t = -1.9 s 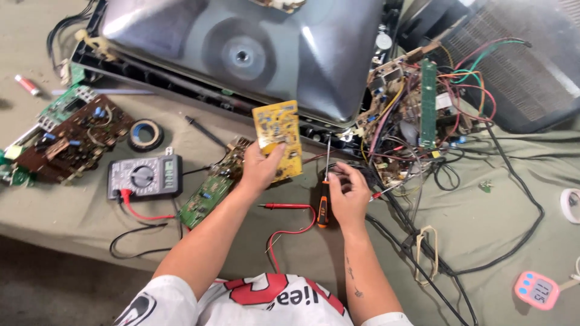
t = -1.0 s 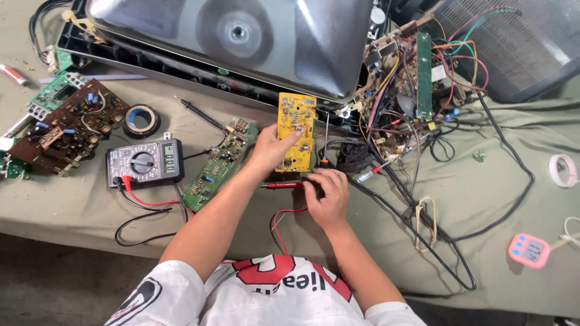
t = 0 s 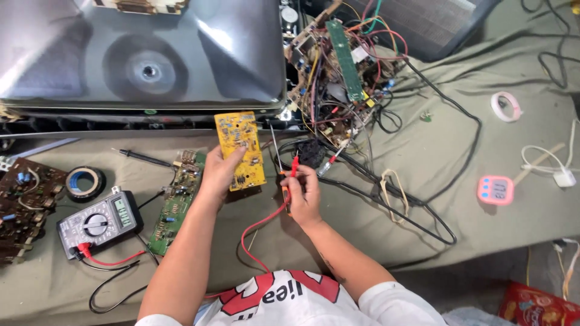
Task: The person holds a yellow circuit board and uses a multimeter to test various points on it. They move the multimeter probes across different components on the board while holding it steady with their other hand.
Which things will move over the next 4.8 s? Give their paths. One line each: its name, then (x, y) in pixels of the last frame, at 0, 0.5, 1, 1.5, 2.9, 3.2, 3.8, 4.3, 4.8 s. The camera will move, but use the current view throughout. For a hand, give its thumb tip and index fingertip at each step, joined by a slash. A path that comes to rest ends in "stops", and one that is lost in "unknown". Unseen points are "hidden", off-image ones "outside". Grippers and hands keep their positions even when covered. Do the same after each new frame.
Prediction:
yellow circuit board: (240, 150) (244, 151) (241, 152) (243, 159) (257, 170) stops
red multimeter probe: (293, 174) (290, 167) (300, 166) (295, 169) (253, 198) (278, 174) (267, 184) (283, 158) (273, 165)
black multimeter probe: (146, 158) (146, 158) (146, 158) (146, 158) (152, 154) (156, 168) (203, 177) (231, 164) (233, 166)
orange and black screwdriver: (285, 184) (285, 184) (285, 184) (285, 184) (285, 184) (285, 184) (285, 184) (318, 182) (318, 183)
left hand: (246, 146)/(245, 147) (249, 147)/(247, 149) (251, 155)/(246, 153) (247, 162)/(223, 138) (151, 167)/(159, 153) (145, 173)/(146, 167) (215, 178)/(209, 176) (238, 161)/(239, 160) (242, 162)/(238, 162)
right hand: (292, 179)/(294, 169) (296, 177)/(283, 171) (287, 173)/(294, 167) (293, 170)/(289, 169) (256, 216)/(244, 217) (270, 190)/(267, 185) (261, 205)/(259, 198) (289, 165)/(276, 158) (274, 167)/(269, 164)

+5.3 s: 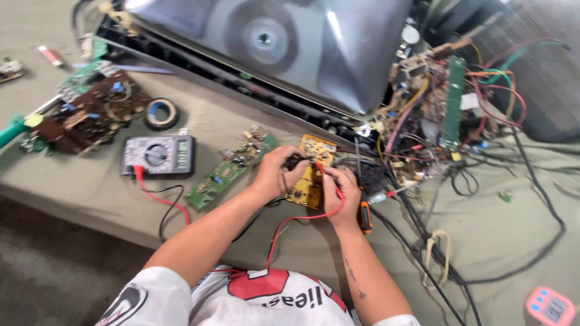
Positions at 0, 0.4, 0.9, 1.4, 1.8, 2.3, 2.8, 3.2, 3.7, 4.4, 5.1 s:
black multimeter probe: (295, 160) (290, 158) (295, 162) (293, 159) (291, 158) (290, 159) (290, 158) (284, 156) (287, 155) (285, 158) (290, 162)
left hand: (306, 162)/(306, 156) (302, 155)/(306, 152) (307, 159)/(309, 155) (306, 160)/(308, 155) (302, 158)/(305, 155) (301, 159)/(303, 156) (301, 159)/(303, 156) (295, 156)/(296, 153) (294, 152)/(294, 155) (298, 158)/(299, 154) (303, 161)/(304, 158)

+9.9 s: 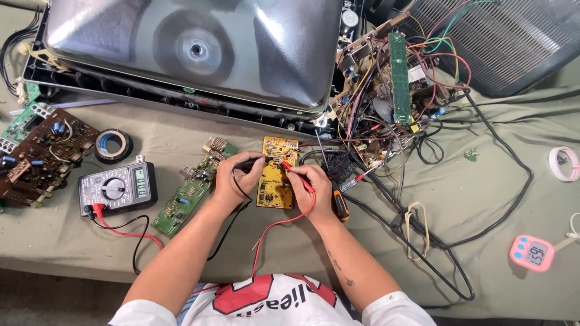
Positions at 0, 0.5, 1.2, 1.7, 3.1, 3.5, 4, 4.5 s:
red multimeter probe: (294, 172) (292, 169) (292, 168) (294, 152) (309, 170) (306, 170) (300, 168) (295, 168)
black multimeter probe: (250, 164) (251, 163) (257, 164) (248, 149) (253, 160) stops
left hand: (262, 158)/(265, 155) (264, 157)/(266, 154) (268, 161)/(270, 156) (260, 141)/(264, 141) (266, 155)/(267, 152) (269, 159)/(271, 157) (269, 157)/(272, 157) (267, 154)/(271, 156)
right hand: (290, 174)/(291, 171) (290, 173)/(291, 170) (290, 173)/(290, 166) (293, 153)/(292, 150) (321, 164)/(309, 173) (309, 162)/(303, 170) (298, 164)/(298, 169) (291, 167)/(292, 167)

